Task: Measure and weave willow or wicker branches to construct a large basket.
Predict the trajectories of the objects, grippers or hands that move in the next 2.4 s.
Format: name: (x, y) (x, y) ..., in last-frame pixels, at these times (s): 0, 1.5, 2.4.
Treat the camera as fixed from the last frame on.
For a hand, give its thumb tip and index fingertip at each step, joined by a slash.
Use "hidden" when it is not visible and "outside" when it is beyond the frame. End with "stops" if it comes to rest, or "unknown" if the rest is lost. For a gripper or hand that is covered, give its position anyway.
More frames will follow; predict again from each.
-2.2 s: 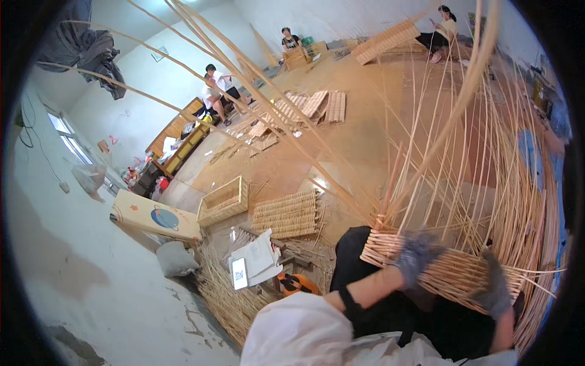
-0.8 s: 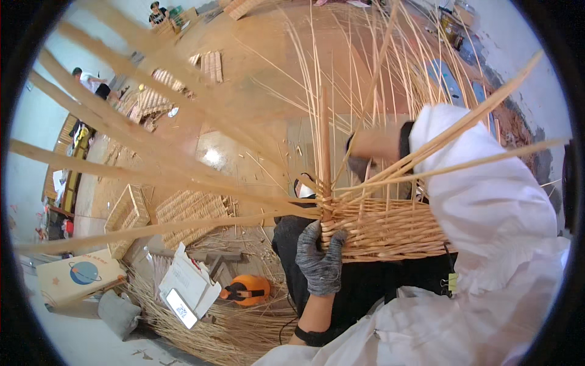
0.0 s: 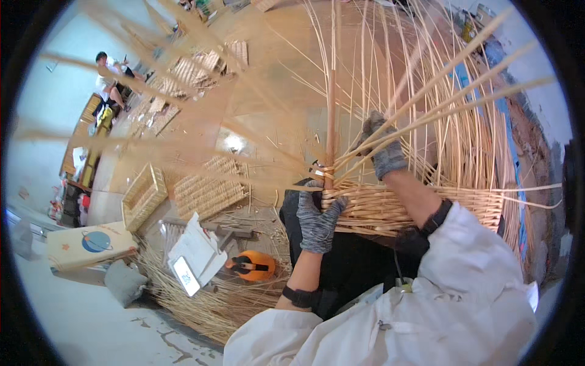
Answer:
partly woven wicker basket: (398, 207) (420, 211) (424, 212)
left hand: (345, 200)/(325, 188) (390, 163)/(371, 165) (413, 143)/(407, 133)
right hand: (374, 135)/(373, 144) (459, 161)/(454, 159) (464, 179)/(468, 162)

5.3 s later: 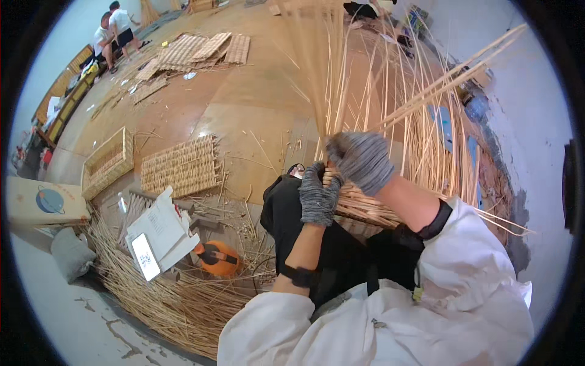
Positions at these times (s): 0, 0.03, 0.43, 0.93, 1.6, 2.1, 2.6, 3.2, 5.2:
partly woven wicker basket: (370, 203) (371, 206) (389, 200) (390, 207) (379, 211) (406, 212) (395, 210) (406, 215) (389, 223)
left hand: (337, 176)/(324, 166) (337, 176)/(324, 166) (333, 177)/(324, 165) (339, 176)/(327, 169) (336, 180)/(321, 172) (334, 199)/(326, 176) (374, 174)/(373, 156) (392, 186)/(374, 179) (303, 161)/(317, 154)
right hand: (325, 143)/(337, 147) (324, 144)/(337, 148) (319, 174)/(321, 166) (400, 172)/(395, 172) (394, 145)/(398, 135) (410, 171)/(407, 173) (395, 171)/(393, 175) (453, 189)/(452, 173) (481, 204)/(482, 192)

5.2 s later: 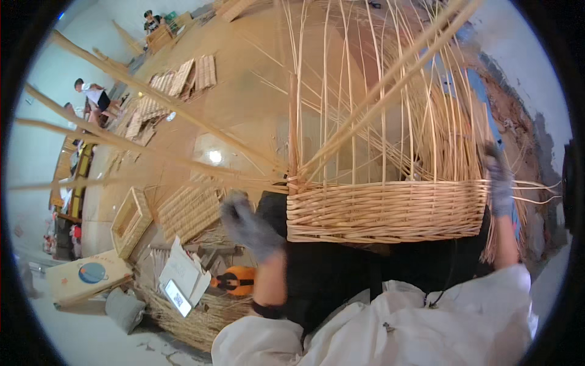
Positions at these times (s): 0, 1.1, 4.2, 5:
partly woven wicker basket: (386, 210) (378, 205) (401, 208) (408, 201)
left hand: (254, 191)/(266, 177) (306, 206)/(286, 180) (476, 195)/(456, 166) (458, 159)/(459, 160)
right hand: (492, 159)/(491, 142) (385, 153)/(378, 158) (506, 142)/(500, 140) (473, 164)/(468, 161)

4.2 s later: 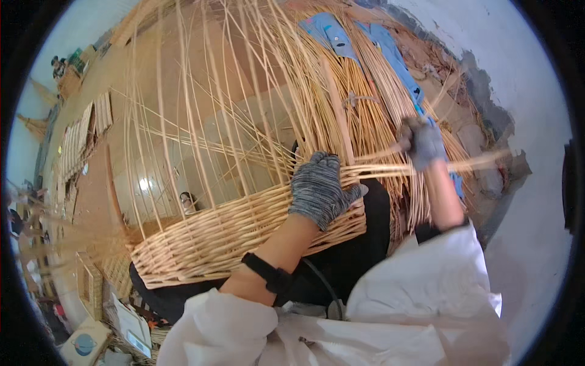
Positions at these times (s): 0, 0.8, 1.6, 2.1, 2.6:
partly woven wicker basket: (256, 233) (253, 230) (211, 253) (213, 242) (207, 243)
left hand: (361, 190)/(327, 159) (310, 162)/(317, 159) (119, 233)/(128, 230) (134, 206)/(148, 204) (122, 208)/(139, 208)
right hand: (401, 108)/(392, 107) (346, 154)/(344, 149) (275, 162)/(266, 141) (133, 257)/(139, 244) (110, 269)/(111, 260)

